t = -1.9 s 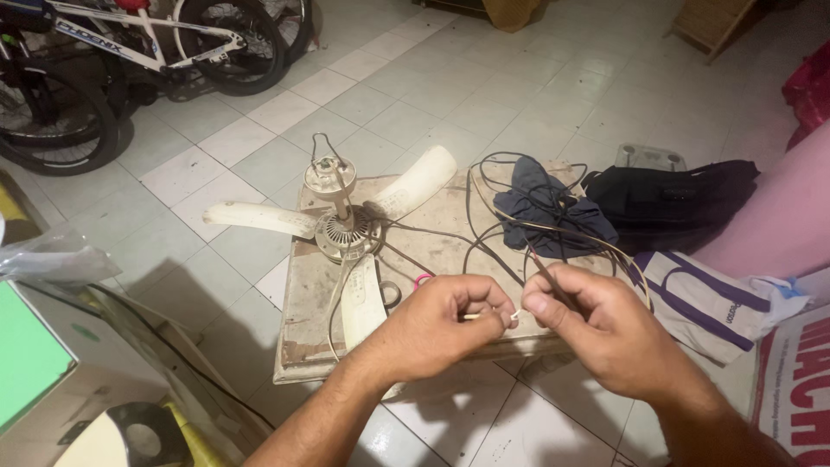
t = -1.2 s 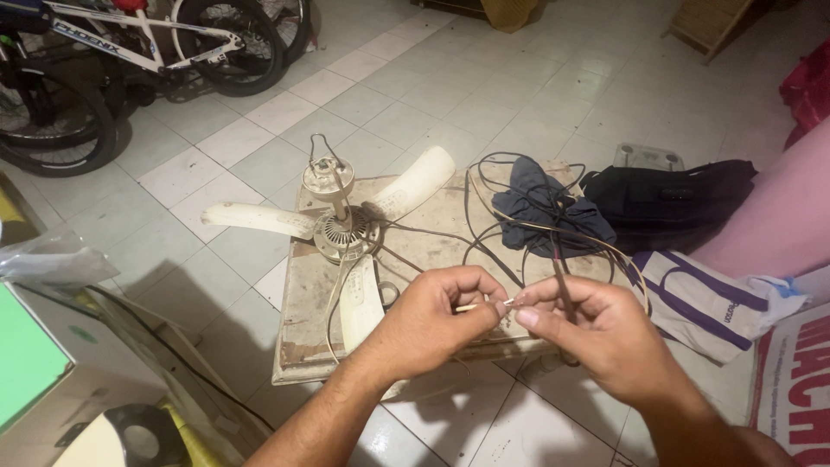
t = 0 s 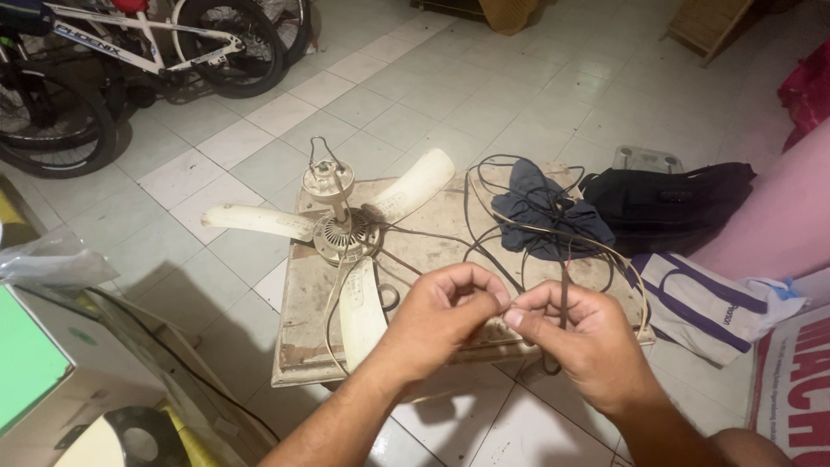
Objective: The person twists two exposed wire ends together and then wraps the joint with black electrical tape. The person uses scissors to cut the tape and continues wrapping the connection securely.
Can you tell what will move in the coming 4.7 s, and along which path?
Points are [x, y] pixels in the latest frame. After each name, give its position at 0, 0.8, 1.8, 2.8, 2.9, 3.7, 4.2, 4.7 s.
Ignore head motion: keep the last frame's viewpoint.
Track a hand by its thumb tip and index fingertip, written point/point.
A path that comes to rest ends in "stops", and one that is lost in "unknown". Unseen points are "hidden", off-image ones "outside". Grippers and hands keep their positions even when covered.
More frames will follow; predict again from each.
cream electrical cord: [499, 313] [482, 326] [440, 339] [453, 364] [455, 365] [458, 372] [463, 380] [510, 310]
dark brown electrical cord: [564, 293] [578, 298] [523, 290] [532, 299] [531, 300] [522, 326] [529, 342] [546, 346]
left hand: [500, 299]/[505, 301] [498, 287]/[507, 293] [468, 263]/[475, 265] [505, 307]/[514, 310] [505, 306]/[514, 309] [508, 307]/[510, 315] [510, 308]/[512, 316] [515, 320]/[522, 313]
right hand: [515, 319]/[508, 320] [522, 319]/[510, 293] [536, 315]/[507, 321] [545, 324]/[529, 354] [544, 326]/[529, 356] [532, 346]/[516, 330] [538, 334]/[531, 274] [538, 319]/[531, 275]

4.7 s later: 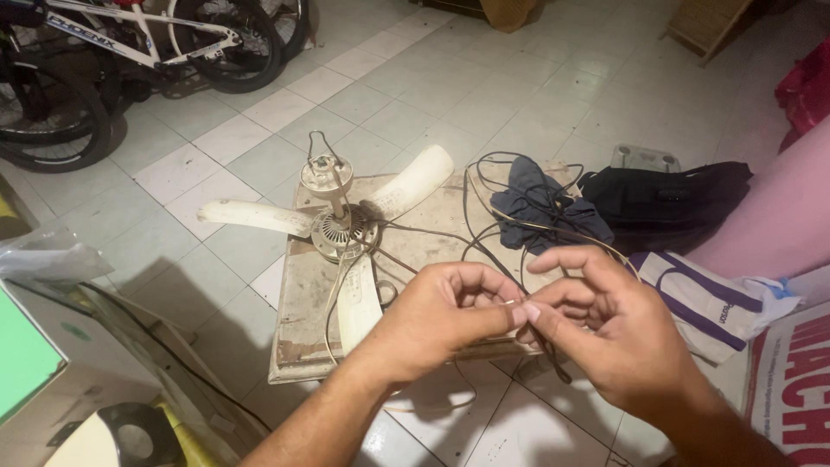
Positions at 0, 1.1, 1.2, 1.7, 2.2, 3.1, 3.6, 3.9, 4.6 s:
cream electrical cord: [508, 304] [509, 309] [503, 305] [508, 313] [482, 309] [472, 292] [501, 279] [503, 280] [494, 283]
dark brown electrical cord: [545, 340] [532, 315] [532, 313] [528, 309] [525, 313] [526, 307] stops
left hand: [514, 314]/[520, 307] [503, 314]/[517, 315] [500, 309]/[523, 307] [509, 315]/[521, 281] [509, 312]/[529, 276] [498, 293]/[501, 248] [505, 287]/[504, 237] [505, 294]/[514, 288] [502, 291]/[512, 284]
right hand: [536, 312]/[530, 269] [541, 303]/[534, 299] [540, 300]/[533, 297] [542, 306]/[531, 292] [533, 306]/[522, 298] [525, 282]/[505, 265] [523, 281]/[513, 287] [529, 281]/[522, 287] [532, 284]/[525, 299]

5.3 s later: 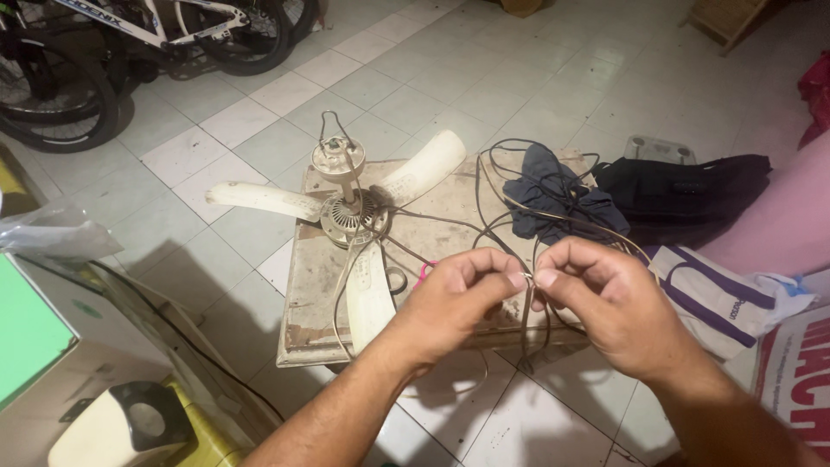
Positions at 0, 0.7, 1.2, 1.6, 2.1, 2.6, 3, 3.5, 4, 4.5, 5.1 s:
cream electrical cord: [524, 275] [524, 285] [524, 279] [492, 282] [495, 283] [488, 277] [492, 279] [494, 281] [503, 286] [499, 292] [498, 293]
left hand: [518, 280]/[522, 285] [525, 292]/[527, 292] [527, 289]/[534, 282] [521, 293]/[527, 294] [529, 299]/[523, 303] [519, 287]/[524, 295] [526, 296]/[525, 301] [528, 295]/[528, 298] [535, 293]/[539, 295] [527, 303]/[525, 301] [521, 310]/[520, 307]
right hand: [544, 278]/[537, 288] [547, 285]/[539, 293] [560, 277]/[554, 285] [549, 285]/[543, 291] [548, 293]/[538, 293] [546, 308]/[554, 274] [546, 317]/[547, 273] [549, 315]/[539, 283] [553, 308]/[547, 279] [547, 312]/[541, 284] [548, 318]/[533, 288]

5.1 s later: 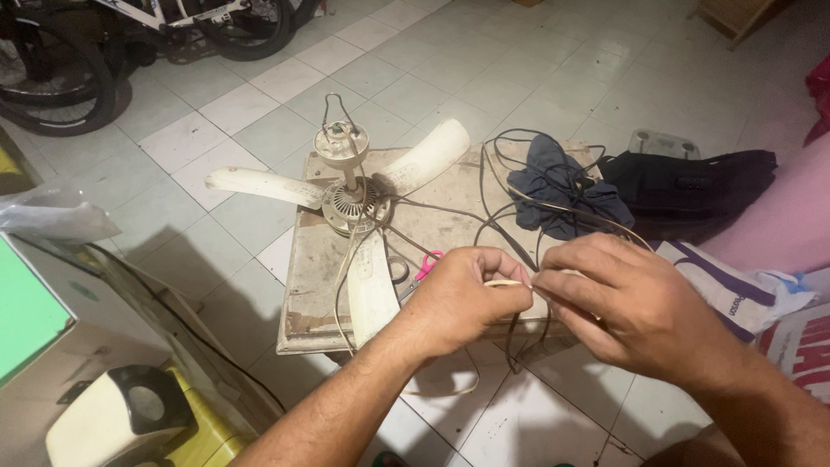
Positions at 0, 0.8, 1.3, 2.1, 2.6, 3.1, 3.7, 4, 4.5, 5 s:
cream electrical cord: [503, 282] [502, 284] [493, 286] [498, 290] [496, 288] [492, 281] [488, 286] stops
right hand: [554, 306]/[540, 276] [570, 282]/[554, 253] [555, 313]/[527, 280] [562, 295]/[544, 275] [555, 311]/[544, 280] [539, 277]/[532, 306] [558, 317]/[537, 271] [558, 322]/[533, 288] [572, 296]/[552, 293] [549, 321]/[547, 290]

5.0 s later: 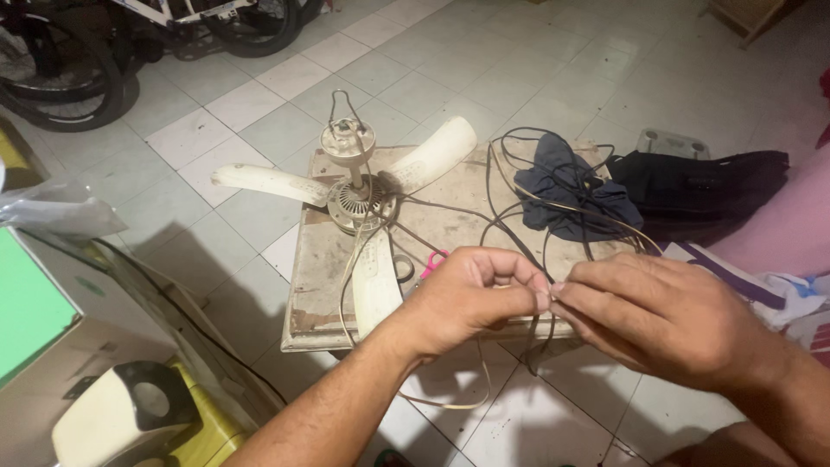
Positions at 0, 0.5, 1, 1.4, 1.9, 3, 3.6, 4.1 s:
cream electrical cord: [503, 285] [512, 297] [507, 293] [516, 300] [505, 292] [485, 358] stops
dark brown electrical cord: [550, 304] [550, 303] [551, 306] [546, 281] [549, 302] [547, 302] [541, 300] [543, 284]
left hand: [540, 303]/[546, 301] [540, 316]/[549, 314] [539, 313]/[546, 311] [541, 325]/[549, 320] [537, 309]/[543, 311] [533, 293]/[538, 293] [534, 271]/[534, 274] [531, 276]/[534, 279]
right hand: [567, 321]/[566, 289] [570, 287]/[560, 291] [585, 334]/[561, 295] [568, 312]/[567, 321] [579, 325]/[569, 287] [560, 305]/[555, 273] [554, 292]/[545, 256] [548, 301]/[538, 250]

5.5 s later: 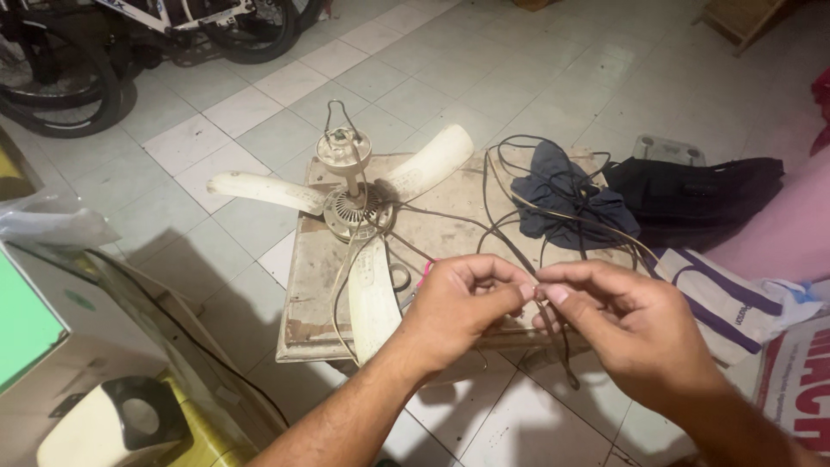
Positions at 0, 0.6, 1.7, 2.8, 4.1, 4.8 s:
cream electrical cord: [493, 288] [534, 295] [511, 310] [503, 302] [509, 292] [528, 309]
dark brown electrical cord: [546, 311] [561, 328] [550, 295] [556, 327] [552, 287] [554, 288]
left hand: [523, 292]/[530, 292] [536, 298]/[542, 299] [544, 311]/[536, 308] [531, 301]/[532, 288] [532, 307]/[535, 298] [549, 323]/[535, 308]
right hand: [559, 299]/[543, 277] [555, 306]/[540, 300] [555, 317]/[551, 302] [555, 303]/[534, 300] [558, 318]/[542, 311] [551, 321]/[552, 308]

